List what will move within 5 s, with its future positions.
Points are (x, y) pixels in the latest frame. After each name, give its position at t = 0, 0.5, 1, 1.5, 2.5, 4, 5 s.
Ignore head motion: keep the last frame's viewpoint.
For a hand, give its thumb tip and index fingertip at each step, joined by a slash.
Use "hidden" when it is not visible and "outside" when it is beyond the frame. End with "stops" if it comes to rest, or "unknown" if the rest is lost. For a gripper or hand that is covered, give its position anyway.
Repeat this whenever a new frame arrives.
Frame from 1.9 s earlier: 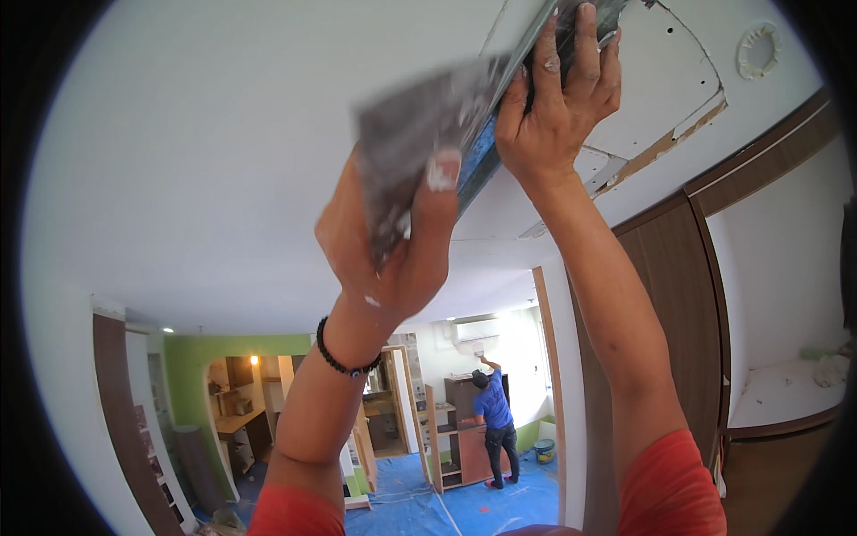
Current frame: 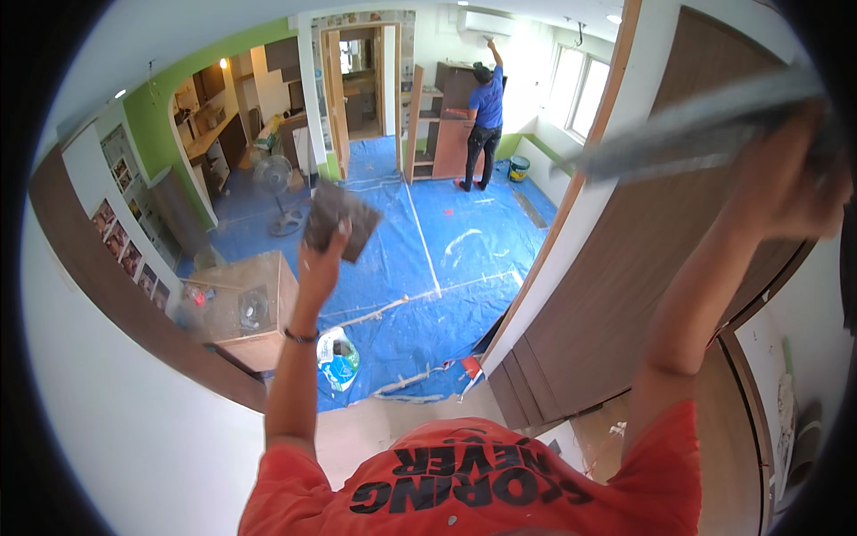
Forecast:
flat metal scraper: (343, 222) (339, 416) (461, 445) (564, 454) hidden hidden hidden
long metal channel: (710, 131) (549, 381) outside outside (501, 381) (456, 274) (441, 204)
left hand: (346, 230)/(346, 220) (340, 415)/(336, 411) (459, 440)/(461, 438) (482, 478)/(481, 473) (334, 451)/(339, 452) (361, 182)/(360, 181) (420, 139)/(420, 139)
right hand: (773, 125)/(796, 95) (538, 356)/(540, 335) outside/(497, 531) outside (483, 378)/(476, 365) (450, 282)/(452, 277) (436, 204)/(437, 209)

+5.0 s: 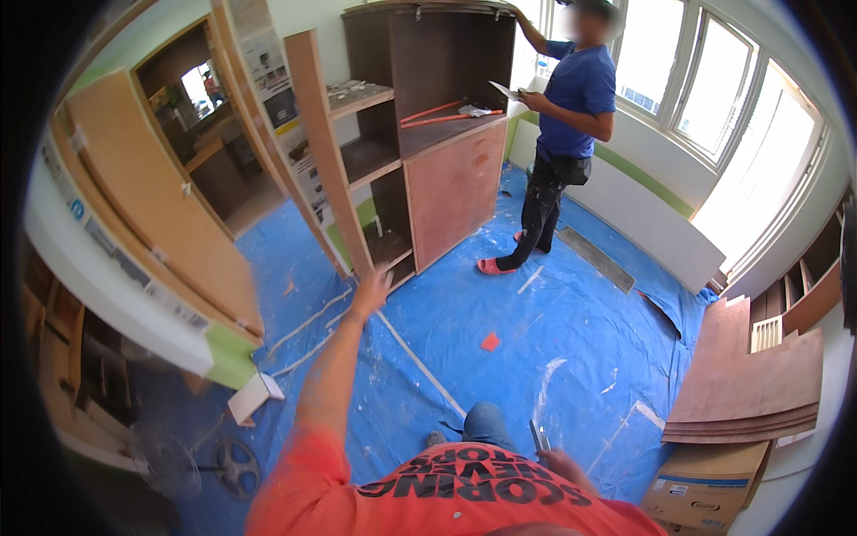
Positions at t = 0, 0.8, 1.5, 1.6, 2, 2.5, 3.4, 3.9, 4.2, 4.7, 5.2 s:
long metal channel: (541, 442) (551, 410) hidden hidden hidden hidden (374, 431) (359, 460) (357, 471) outside outside
yellow utility knife: hidden hidden hidden hidden hidden (536, 49) (555, 283) (520, 506) outside hidden outside
left hand: (389, 286)/(385, 277) (501, 42)/(496, 38) (518, 36)/(514, 31) (521, 36)/(515, 32) (530, 45)/(526, 48) (541, 49)/(540, 52) (544, 276)/(562, 294) (521, 498)/(503, 501) outside unknown
right hand: (537, 457)/(539, 458) (532, 413)/(532, 419) (481, 259)/(482, 266) (480, 258)/(481, 265) (483, 270)/(484, 277) (488, 290)/(488, 298) (374, 416)/(370, 424) (365, 446)/(358, 450) (370, 461)/(359, 459) outside outside

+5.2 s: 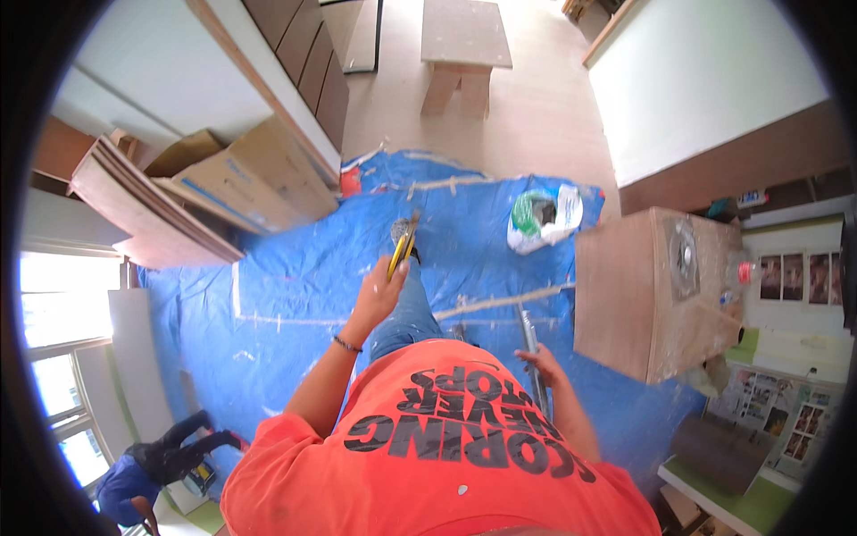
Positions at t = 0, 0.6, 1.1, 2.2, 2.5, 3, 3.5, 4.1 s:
long metal channel: (533, 359) (524, 181) (546, 96) outside outside hidden hidden hidden
yellow utility knife: (402, 249) (390, 180) (438, 87) outside outside hidden hidden hidden
left hand: (408, 267)/(397, 272) (398, 194)/(387, 197) (457, 94)/(447, 95) outside outside unknown
right hand: (518, 353)/(523, 352) (522, 197)/(521, 196) (557, 106)/(553, 110) outside outside outside unknown

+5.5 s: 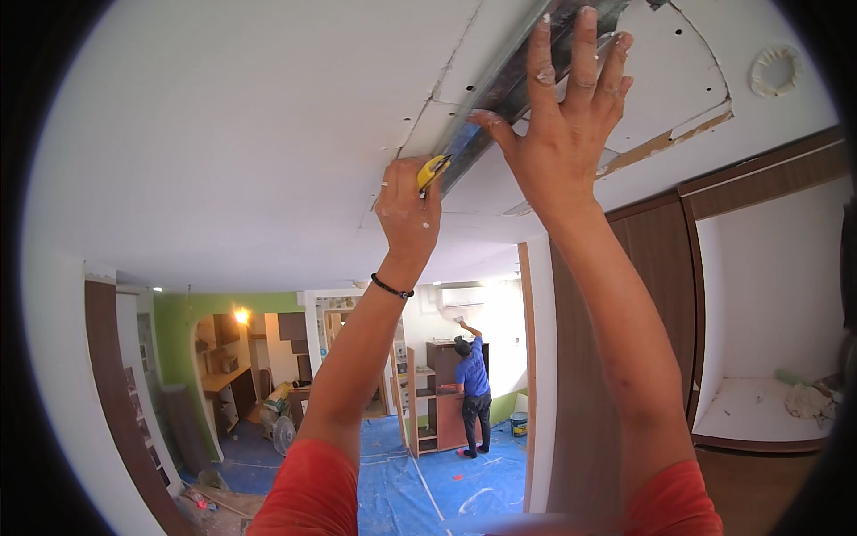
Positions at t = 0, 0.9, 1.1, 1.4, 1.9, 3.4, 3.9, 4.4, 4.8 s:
long metal channel: (522, 78) (523, 79) (521, 79) (521, 80) (518, 84) hidden hidden (459, 153) (532, 76)
yellow utility knife: (431, 172) (438, 172) (437, 171) (439, 172) (437, 173) (423, 491) (381, 411) (363, 338) (435, 147)
left hand: (440, 169)/(428, 164) (439, 175)/(432, 164) (438, 174)/(431, 163) (439, 175)/(432, 162) (436, 176)/(430, 162) (429, 496)/(426, 491) (376, 422)/(387, 423) (358, 357)/(359, 333) (423, 210)/(414, 136)
right hand: (493, 121)/(533, 23) (500, 130)/(528, 32) (500, 131)/(527, 33) (498, 126)/(528, 31) (492, 139)/(526, 35) unknown

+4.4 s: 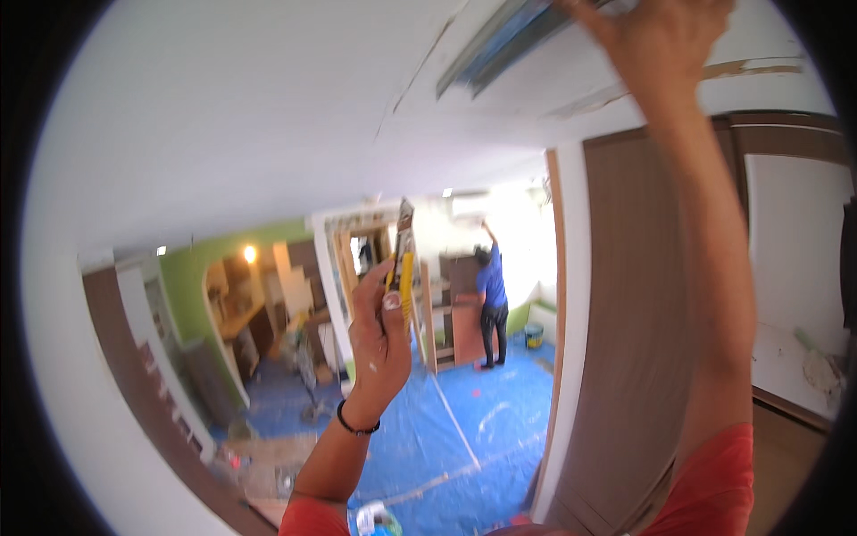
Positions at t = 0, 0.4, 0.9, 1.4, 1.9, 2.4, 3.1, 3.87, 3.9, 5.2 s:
long metal channel: (516, 33) outside hidden hidden outside outside outside outside outside hidden
yellow utility knife: (400, 268) outside hidden hidden outside outside (481, 67) (440, 119) (440, 120) hidden
left hand: (396, 293)/(394, 262) (538, 77)/outside unknown

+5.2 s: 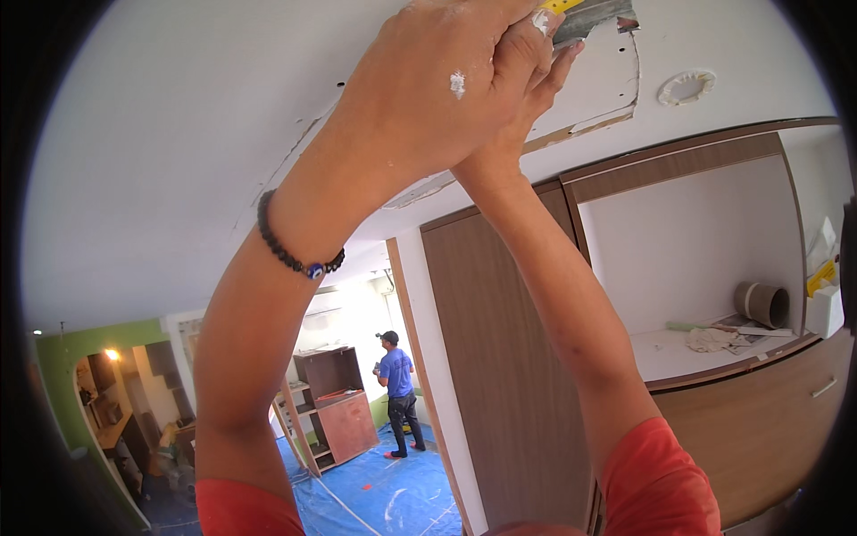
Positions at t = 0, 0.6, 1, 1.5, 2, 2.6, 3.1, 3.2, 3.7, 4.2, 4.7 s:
long metal channel: (589, 19) (488, 57) (466, 69) (455, 76) (443, 81) (462, 73) (608, 10) (617, 7) (598, 17) (478, 64) (457, 72)
yellow utility knife: (558, 7) (418, 84) (359, 138) (327, 172) (296, 204) (317, 213) outside outside (555, 12) (415, 95) (357, 144)
left hand: (531, 22)/outside (397, 117)/(414, 69) (343, 171)/(353, 130) (317, 197)/(323, 156) (290, 226)/(292, 192) (304, 236)/(309, 190) (545, 26)/(535, 1) (562, 23)/outside (512, 63)/(510, 20) (387, 135)/(396, 89) (344, 175)/(348, 130)
right hand: (431, 66)/(512, 11) (425, 89)/(510, 12) (433, 92)/(513, 12) (423, 91)/(517, 10) (416, 89)/(522, 12) (409, 98)/(508, 19) (453, 67)/(510, 18) (456, 63)/(519, 16) (429, 74)/(509, 20) (444, 87)/(512, 18) (431, 93)/(518, 15)

